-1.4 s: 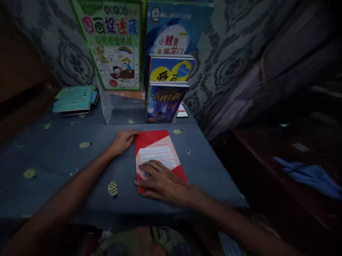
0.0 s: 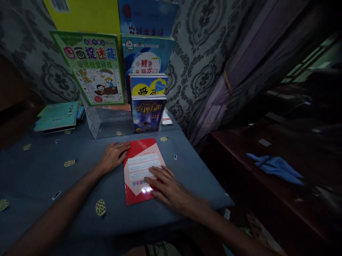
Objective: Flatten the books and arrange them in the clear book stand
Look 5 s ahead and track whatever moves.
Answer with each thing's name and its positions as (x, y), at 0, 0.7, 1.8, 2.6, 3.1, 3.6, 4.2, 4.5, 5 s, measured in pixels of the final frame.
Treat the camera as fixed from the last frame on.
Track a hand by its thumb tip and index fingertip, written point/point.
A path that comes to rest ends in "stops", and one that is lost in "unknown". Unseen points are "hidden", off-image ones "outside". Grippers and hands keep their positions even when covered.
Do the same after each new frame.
left hand: (127, 152)/(132, 147) (149, 149)/(154, 142) (150, 149)/(157, 142) (155, 161)/(161, 157) (160, 169)/(166, 164) (167, 200)/(178, 189) (129, 150)/(132, 142) (128, 149)/(127, 144) (120, 148)/(127, 146)
right hand: (152, 192)/(145, 180) (152, 193)/(145, 181) (152, 193)/(145, 181) (163, 160)/(154, 152) (155, 144)/(149, 142) (155, 145)/(149, 142) (154, 149)/(148, 144) (150, 148)/(146, 142) (125, 160)/(120, 156)

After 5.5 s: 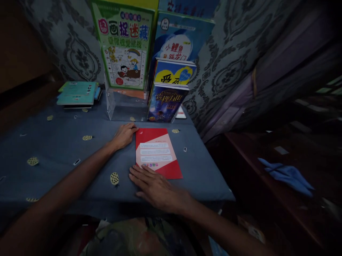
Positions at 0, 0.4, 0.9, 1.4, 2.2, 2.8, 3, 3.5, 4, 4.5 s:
left hand: (134, 132)/(140, 132) (133, 132)/(140, 131) (134, 133)/(140, 131) (146, 136)/(152, 134) (171, 156)/(175, 142) (146, 138)/(144, 127) (145, 138)/(143, 128) (146, 139)/(144, 129) (162, 196)/(168, 164) (162, 193)/(169, 164)
right hand: (135, 194)/(127, 176) (152, 198)/(147, 172) (174, 196)/(172, 174) (175, 194)/(173, 174) (176, 193)/(174, 174) (169, 184)/(161, 172) (150, 165)/(145, 151) (156, 133)/(156, 126) (156, 133)/(157, 126) (158, 146)/(158, 135)

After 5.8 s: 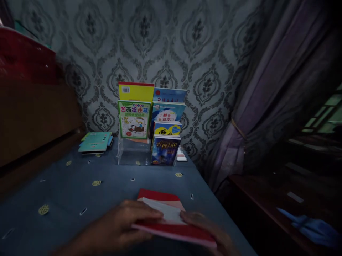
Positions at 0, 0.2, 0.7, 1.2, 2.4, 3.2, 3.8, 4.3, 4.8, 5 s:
red picture book: (167, 215) (169, 188) (154, 172) (151, 173) (131, 144) (136, 98) (137, 105) (137, 106) (136, 115) (137, 118)
left hand: (151, 237)/(164, 216) (151, 188)/(157, 182) (141, 157)/(151, 158) (134, 159)/(144, 159) (115, 139)/(116, 138) (114, 97)/(117, 97) (117, 106)/(120, 107) (120, 109)/(122, 109) (121, 116)/(123, 116) (122, 118)/(124, 119)

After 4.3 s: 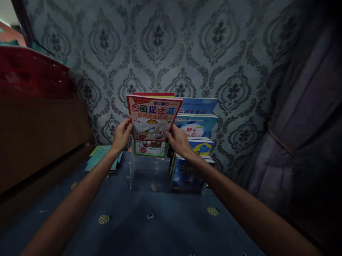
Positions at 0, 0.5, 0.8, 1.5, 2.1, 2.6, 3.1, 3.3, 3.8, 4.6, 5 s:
red picture book: (152, 119) (151, 129) (152, 133) (152, 136) stops
left hand: (133, 124)/(135, 125) (134, 132)/(135, 132) (135, 134)/(137, 135) (139, 128)/(138, 126) (139, 130)/(138, 129) (137, 130)/(138, 129) (138, 129)/(138, 127) (139, 124)/(138, 122) (139, 122)/(138, 121) stops
right hand: (167, 132)/(165, 130) (170, 128)/(168, 110) (172, 125)/(164, 110) (166, 146)/(158, 136) (161, 149)/(156, 141) (164, 147)/(163, 135) (158, 146)/(165, 136) (158, 146)/(165, 137) (157, 148)/(165, 139) (158, 150)/(164, 140) (158, 152)/(164, 142)

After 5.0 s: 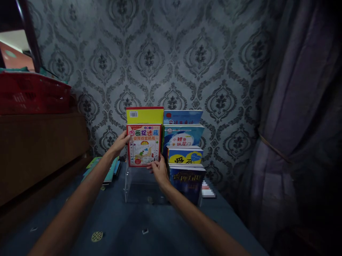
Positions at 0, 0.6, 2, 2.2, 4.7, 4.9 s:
left hand: (133, 135)/(134, 131) (130, 128)/(134, 130) (112, 175)/(107, 167) (107, 186)/(107, 168) (111, 166)/(112, 163) (112, 165)/(113, 161)
right hand: (152, 162)/(158, 152) (151, 163)/(159, 152) (146, 207)/(148, 188) (146, 207)/(148, 189) unknown

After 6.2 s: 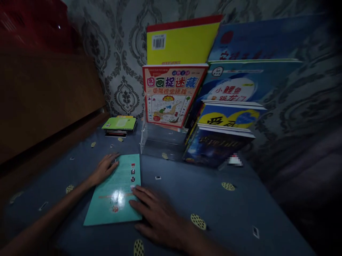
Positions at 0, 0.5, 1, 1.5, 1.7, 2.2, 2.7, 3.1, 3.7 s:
teal book: (116, 188) (157, 202) (177, 210) stops
left hand: (119, 163)/(121, 155) (148, 168)/(151, 164) (158, 170)/(165, 162) (169, 178)/(173, 170) (178, 191)/(182, 176) (167, 181)/(164, 166) (192, 197)/(198, 183) outside/(223, 244) outside
right hand: (135, 231)/(129, 204) (170, 247)/(163, 211) (164, 184)/(162, 168) (183, 183)/(181, 168) (183, 183)/(181, 169) (185, 181)/(182, 168) (196, 172)/(188, 161) (193, 173)/(186, 163) (191, 177)/(185, 165)

